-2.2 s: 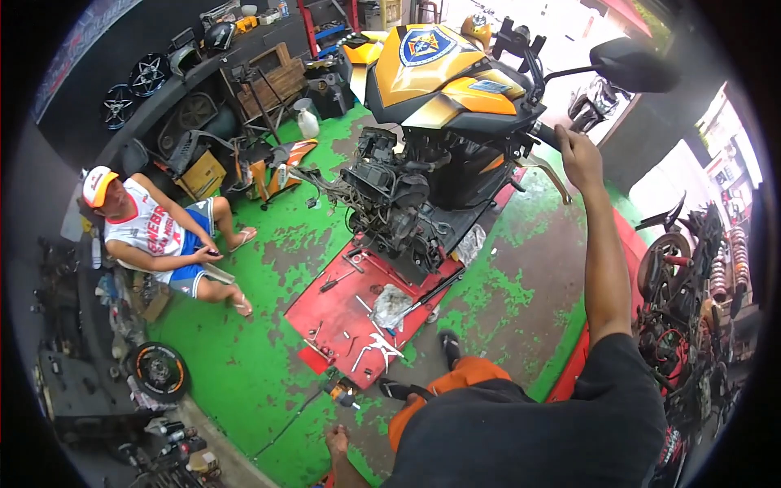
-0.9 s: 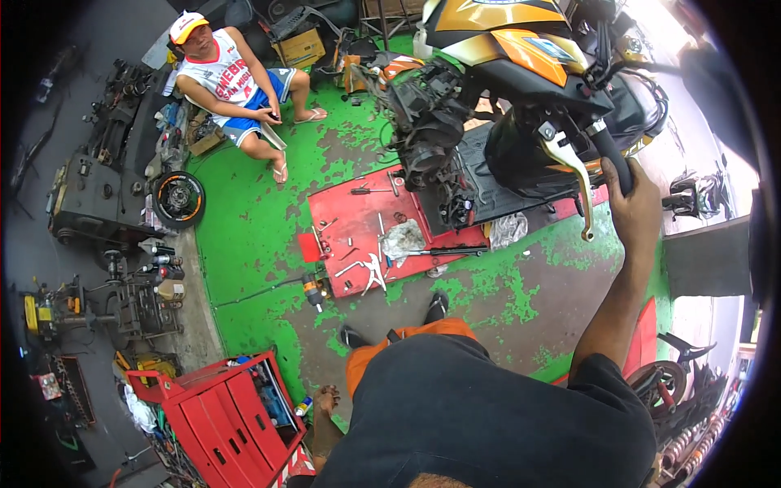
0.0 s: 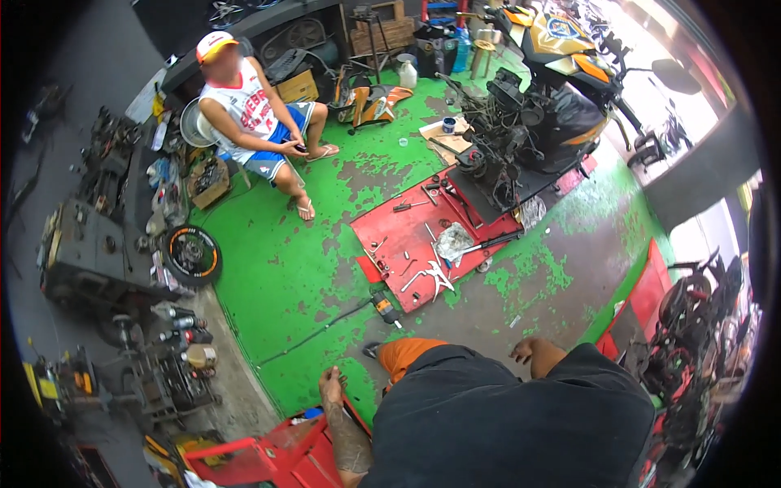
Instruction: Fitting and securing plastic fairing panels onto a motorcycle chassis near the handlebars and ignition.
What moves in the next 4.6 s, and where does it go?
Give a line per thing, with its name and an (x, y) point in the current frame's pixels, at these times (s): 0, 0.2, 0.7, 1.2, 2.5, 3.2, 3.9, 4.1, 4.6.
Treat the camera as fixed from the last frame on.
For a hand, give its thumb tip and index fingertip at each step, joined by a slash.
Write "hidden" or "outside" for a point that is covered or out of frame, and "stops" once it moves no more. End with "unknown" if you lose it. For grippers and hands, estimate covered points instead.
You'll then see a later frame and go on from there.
black plastic inner fairing panel: (436, 51) (436, 51) (436, 51) (436, 51) (440, 48) (440, 61) (509, 61) (508, 65) (517, 58)
left hand: (335, 367)/(337, 368) (305, 343)/(305, 344) (263, 328)/(265, 328) (270, 178)/(267, 179) (444, 28)/(442, 27) (448, 36)/(445, 34) (496, 6)/(499, 4) (495, 10)/(499, 9) (513, 16)/(517, 17)
right hand: (509, 358)/(510, 356) (463, 314)/(462, 313) (384, 253)/(386, 252) (391, 246)/(395, 253) (436, 111)/(435, 116) (405, 65)/(400, 70) (420, 81)/(420, 88) (401, 89)/(398, 93) (444, 78)/(438, 84)

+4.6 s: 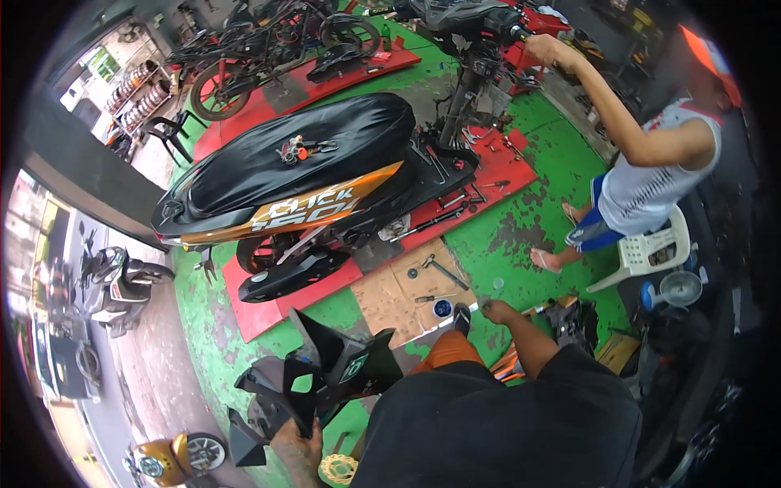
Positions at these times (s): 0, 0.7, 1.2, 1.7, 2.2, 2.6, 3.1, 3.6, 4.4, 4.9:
black plastic inner fairing panel: (315, 378) (345, 291) (446, 234) (416, 244) (291, 348) (194, 391) (131, 346) (121, 261) (188, 130) (250, 76)
left hand: (315, 423)/(305, 416) (345, 365)/(331, 357) (452, 257)/(454, 252) (410, 271)/(415, 247) (288, 407)/(270, 398) (182, 412)/(176, 414) (113, 352)/(111, 356) (101, 269)/(98, 269) (157, 142)/(154, 136) (206, 67)/(208, 60)
right hand: (478, 311)/(484, 308) (488, 319)/(466, 283) (610, 239)/(586, 223) (557, 199)/(538, 194) (354, 257)/(346, 255) (219, 340)/(219, 336) (172, 303)/(173, 301) (141, 252)/(145, 250) (160, 123)/(172, 115) (233, 50)/(236, 57)

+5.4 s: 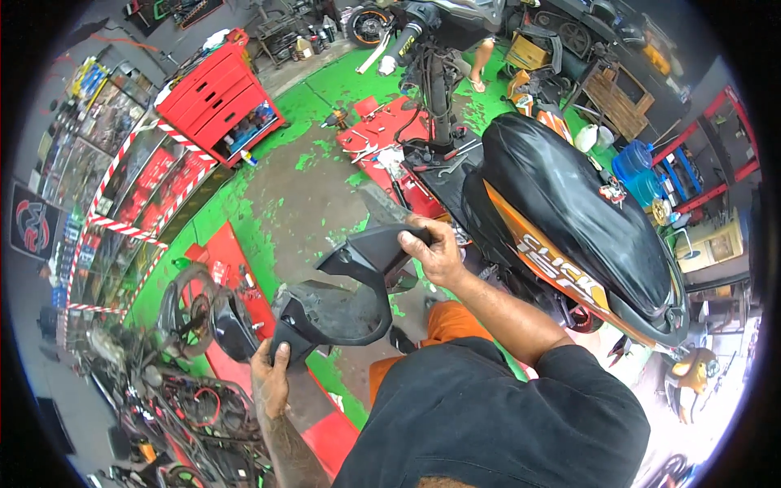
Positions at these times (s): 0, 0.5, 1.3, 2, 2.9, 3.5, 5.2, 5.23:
black plastic inner fairing panel: (348, 293) (296, 253) (273, 272) (266, 257) (262, 232) (329, 164) (448, 108) (448, 107)
black brake caliper with hose: (419, 154) (398, 142) (393, 137) (370, 126) (396, 131) hidden hidden hidden
left hand: (280, 345)/(281, 340) (264, 295)/(264, 304) (241, 294)/(240, 310) (236, 276)/(233, 294) (236, 237)/(228, 252) (288, 166)/(285, 169) (381, 130)/(373, 122) (385, 129)/(376, 121)
right hand: (397, 238)/(399, 234) (400, 135)/(399, 139) (415, 119)/(409, 126) (395, 112)/(391, 116) (373, 166)/(375, 162) (418, 181)/(424, 185) (507, 95)/(497, 104) (510, 93)/(499, 102)

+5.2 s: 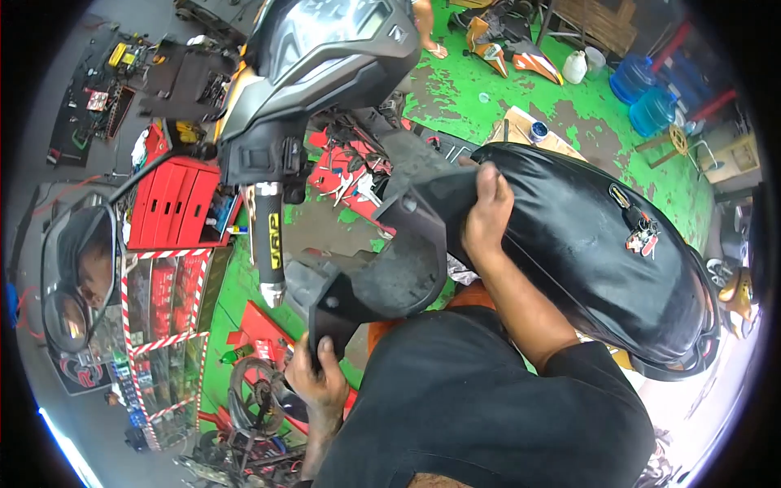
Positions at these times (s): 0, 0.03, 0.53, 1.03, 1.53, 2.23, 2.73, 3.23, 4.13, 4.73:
black plastic inner fairing panel: (390, 256) (389, 254) (424, 219) (452, 195) (462, 172) (440, 169) (430, 170) (432, 178) (425, 160) (425, 132)
left hand: (322, 343)/(308, 330) (324, 340)/(311, 327) (284, 291)/(247, 269) (233, 199)/(206, 164) (404, 275)/(365, 224) (451, 258)/(446, 230) (452, 267)/(448, 248) (437, 251)/(428, 247) (409, 222)/(390, 210) (393, 211)/(374, 197)
right hand: (476, 162)/(464, 175) (480, 155)/(467, 173) (551, 116)/(527, 107) (574, 96)/(554, 87) (562, 56)/(538, 55) (563, 64)/(548, 64) (555, 62)/(531, 68) (503, 172)/(479, 168) (418, 200)/(415, 202) (421, 66)/(420, 43)

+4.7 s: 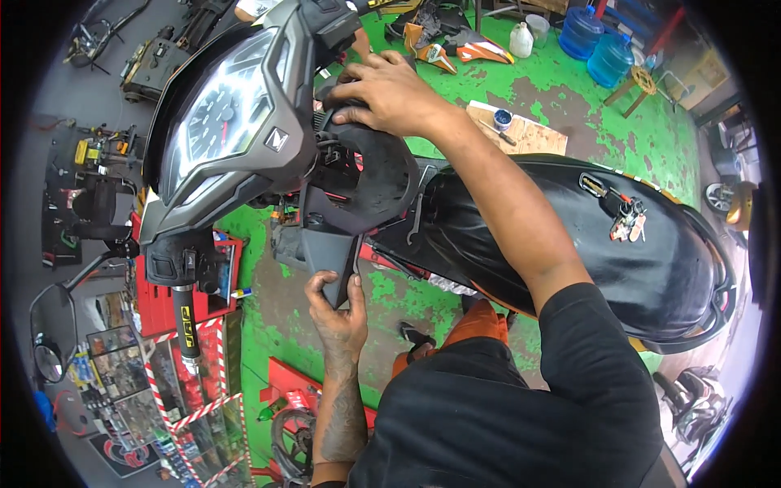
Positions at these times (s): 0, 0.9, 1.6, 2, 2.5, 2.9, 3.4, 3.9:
black plastic inner fairing panel: (360, 195) (355, 212) (338, 197) (325, 191) (321, 203) (321, 206) (325, 194) (327, 195)
left hand: (354, 281)/(331, 274) (300, 195)/(289, 195) (288, 189)/(282, 191) (273, 188)/(269, 192) (261, 193)/(249, 186) (270, 193)/(242, 184) (277, 206)/(247, 195) (277, 211)/(249, 191)
right hand: (336, 125)/(330, 98) (327, 126)/(317, 106) (339, 115)/(336, 95) (325, 106)/(323, 92) (304, 98)/(309, 94) (300, 90)/(301, 88) (287, 101)/(273, 82) (351, 155)/(346, 127)

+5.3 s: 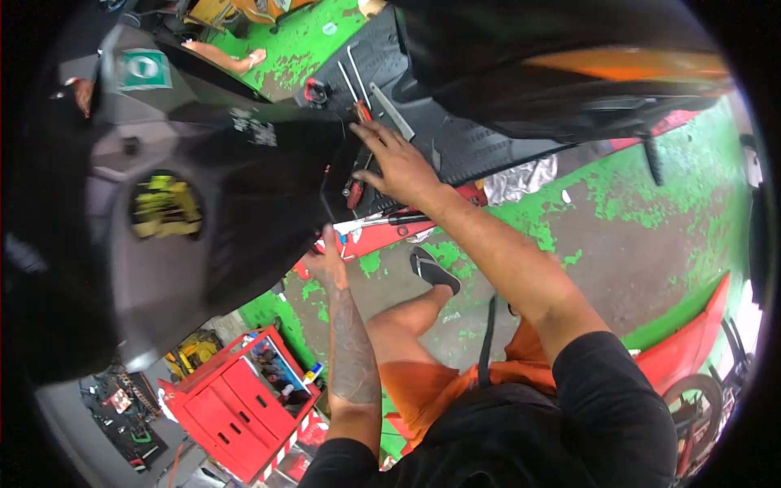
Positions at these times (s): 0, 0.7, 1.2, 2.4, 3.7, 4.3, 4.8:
black plastic inner fairing panel: (207, 195) (232, 199) (234, 209) (222, 197) (363, 38) (322, 94) (319, 93)
left hand: (328, 227)/(296, 223) (297, 205)/(285, 209) (309, 202)/(283, 211) (303, 237)/(285, 223) (266, 150)/(261, 137) (251, 94)/(277, 70) (275, 84)/(291, 64)
right hand: (359, 177)/(357, 126) (327, 173)/(339, 114) (329, 172)/(336, 115) (293, 158)/(292, 90) (338, 69)/(341, 52) (361, 118)/(378, 87) (375, 154)/(394, 120)

